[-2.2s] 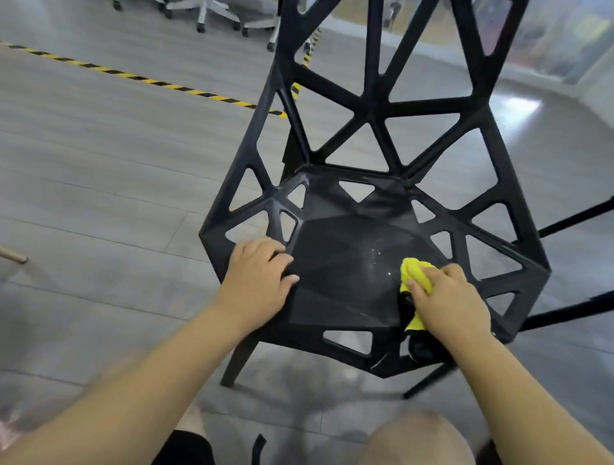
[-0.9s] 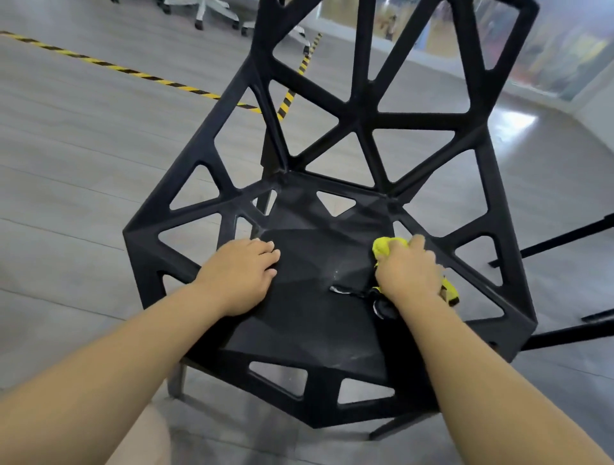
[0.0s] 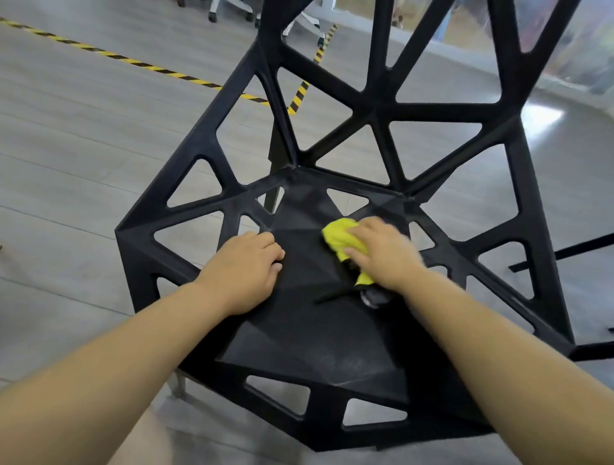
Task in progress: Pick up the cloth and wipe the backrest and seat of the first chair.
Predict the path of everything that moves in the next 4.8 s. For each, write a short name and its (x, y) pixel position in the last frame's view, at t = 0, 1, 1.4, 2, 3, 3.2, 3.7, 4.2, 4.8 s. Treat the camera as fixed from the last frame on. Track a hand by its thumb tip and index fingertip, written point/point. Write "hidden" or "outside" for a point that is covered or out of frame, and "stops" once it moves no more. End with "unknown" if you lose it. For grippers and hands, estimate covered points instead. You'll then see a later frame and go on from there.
yellow cleaning cloth: (345, 242) (445, 215) (419, 270) (417, 295) (515, 314) (465, 344) (466, 281) (392, 308) (345, 323)
left hand: (276, 264)/(271, 268) (335, 276)/(324, 245) (339, 273)/(331, 243) (341, 274)/(333, 245) (421, 439)/(411, 320) (418, 430)/(411, 317) (433, 348)/(382, 292) (338, 278)/(330, 279) (296, 291)/(295, 273)
right hand: (344, 249)/(345, 230) (453, 239)/(447, 219) (422, 277)/(419, 260) (424, 316)/(421, 294) (514, 320)/(525, 301) (459, 366)/(471, 340) (462, 294)/(475, 276) (390, 320)/(397, 299) (336, 339)/(345, 311)

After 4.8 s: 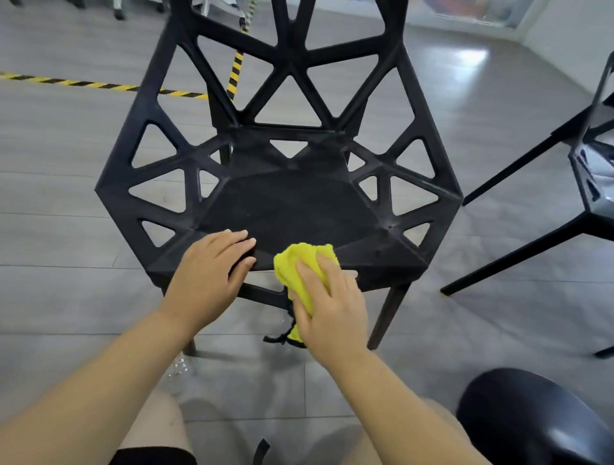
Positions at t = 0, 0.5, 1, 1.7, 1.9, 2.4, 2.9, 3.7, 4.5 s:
yellow cleaning cloth: (299, 273) (312, 266) (241, 276) (186, 263) (174, 272) (317, 264) (412, 223) (334, 260) (322, 214)
left hand: (250, 257)/(249, 245) (220, 258)/(220, 246) (176, 263)/(178, 255) (150, 254)/(149, 235) (146, 258)/(146, 241) (223, 273)/(210, 252) (344, 294)/(331, 231) (277, 328)/(272, 272) (267, 243)/(270, 234)
right hand: (294, 289)/(298, 264) (295, 279)/(311, 257) (236, 298)/(235, 276) (183, 263)/(187, 245) (169, 282)/(161, 253) (309, 272)/(317, 259) (409, 230)/(413, 213) (331, 246)/(336, 242) (319, 203)/(328, 191)

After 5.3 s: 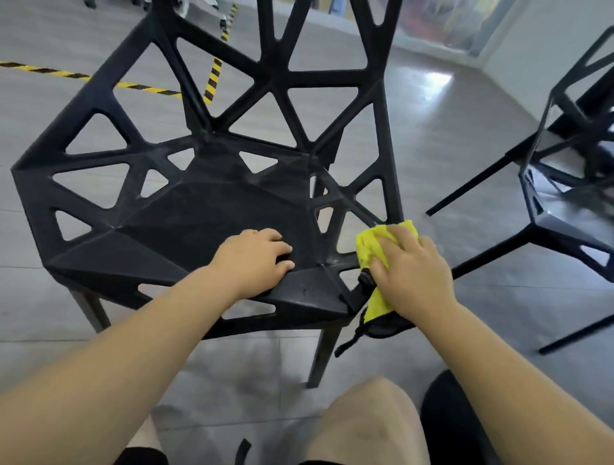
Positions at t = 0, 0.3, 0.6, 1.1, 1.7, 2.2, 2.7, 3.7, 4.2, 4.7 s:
yellow cleaning cloth: (377, 257) (379, 234) (373, 232) (354, 223) (315, 190) (346, 206) (374, 141) (382, 210) (377, 270) (289, 291)
left hand: (295, 256)/(290, 248) (298, 256)/(291, 254) (297, 251)/(292, 242) (293, 248)/(285, 224) (282, 231)/(278, 212) (284, 227)/(276, 216) (300, 222)/(284, 219) (302, 222)/(288, 209) (277, 261)/(275, 245) (206, 294)/(206, 271)
right hand: (377, 256)/(382, 256) (371, 226)/(371, 217) (363, 223)/(367, 223) (346, 198)/(346, 200) (299, 193)/(313, 184) (340, 203)/(341, 190) (369, 138)/(372, 128) (369, 206)/(370, 192) (368, 263)/(377, 249) (258, 300)/(289, 273)

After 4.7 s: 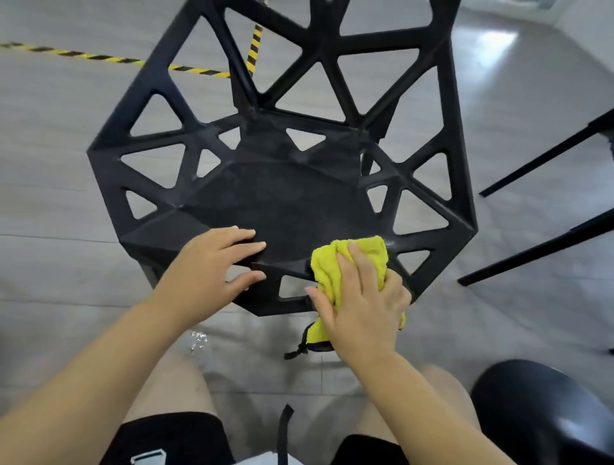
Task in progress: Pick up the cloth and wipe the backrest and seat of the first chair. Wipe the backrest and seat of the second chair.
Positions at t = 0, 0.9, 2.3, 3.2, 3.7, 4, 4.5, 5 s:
yellow cleaning cloth: (343, 273) (311, 197) (573, 209) outside outside outside outside outside
black lattice chair: (297, 165) (297, 165) (404, 186) (417, 196) stops
left hand: (263, 273)/(260, 251) (182, 184)/(140, 133) (340, 329)/(327, 295) outside outside outside outside outside
right hand: (313, 281)/(344, 255) (297, 192)/(314, 182) (564, 203)/(549, 191) outside outside outside outside outside

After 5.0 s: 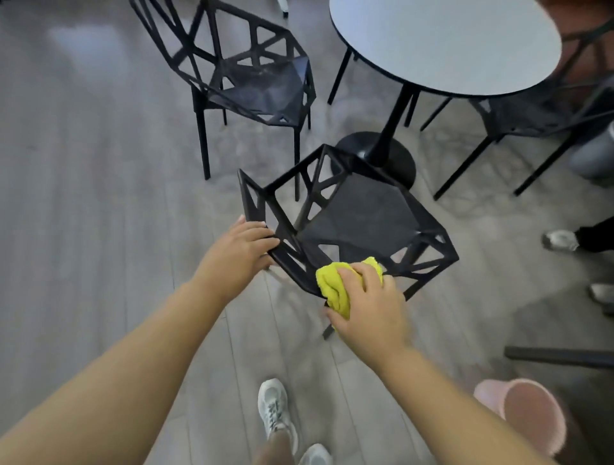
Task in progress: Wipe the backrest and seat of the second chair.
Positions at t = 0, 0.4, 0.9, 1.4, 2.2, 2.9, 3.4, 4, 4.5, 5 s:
yellow cleaning cloth: (341, 284) (353, 297) (436, 283) (470, 275) (403, 278) (409, 289) (362, 262) (329, 245) (323, 250) (322, 249)
black lattice chair: (345, 230) (345, 235) (364, 234) (371, 232) (362, 265) stops
left hand: (268, 262)/(273, 243) (275, 281)/(276, 268) (361, 282)/(341, 276) (399, 265)/(386, 253) (373, 262)/(385, 249) (359, 264)/(370, 248) (333, 234)/(341, 215) (292, 215)/(300, 195) (299, 223)/(308, 215) (295, 229)/(310, 232)
right hand: (324, 316)/(341, 278) (347, 323)/(347, 297) (426, 305)/(432, 281) (455, 273)/(482, 257) (398, 282)/(402, 275) (398, 285)/(418, 286) (358, 263)/(360, 259) (330, 255)/(324, 232) (323, 257)/(315, 236) (320, 256)/(313, 238)

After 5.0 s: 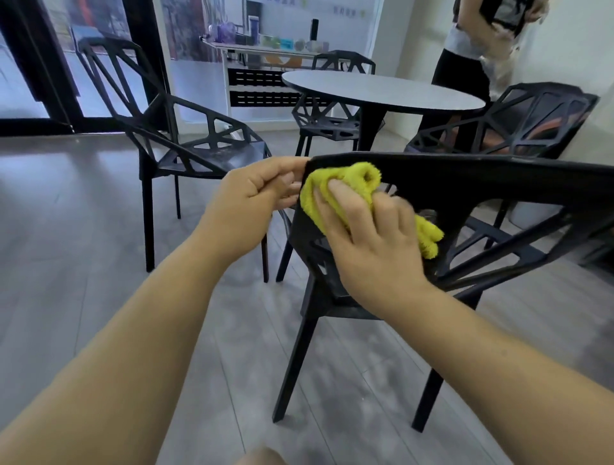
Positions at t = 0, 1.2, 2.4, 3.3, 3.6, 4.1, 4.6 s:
yellow cleaning cloth: (343, 196) (381, 223) (363, 246) (411, 289) (510, 240) (421, 282) (532, 256)
left hand: (290, 171)/(320, 157) (307, 183)/(317, 177) (304, 212)/(318, 181) (315, 220)/(315, 194) (378, 227)/(338, 177) (380, 208)/(372, 192) (383, 215)/(377, 208)
right hand: (341, 212)/(325, 176) (371, 231)/(366, 202) (368, 260)/(349, 230) (432, 303)/(403, 275) (505, 242)/(509, 204) (428, 309)/(410, 265) (530, 253)/(536, 218)

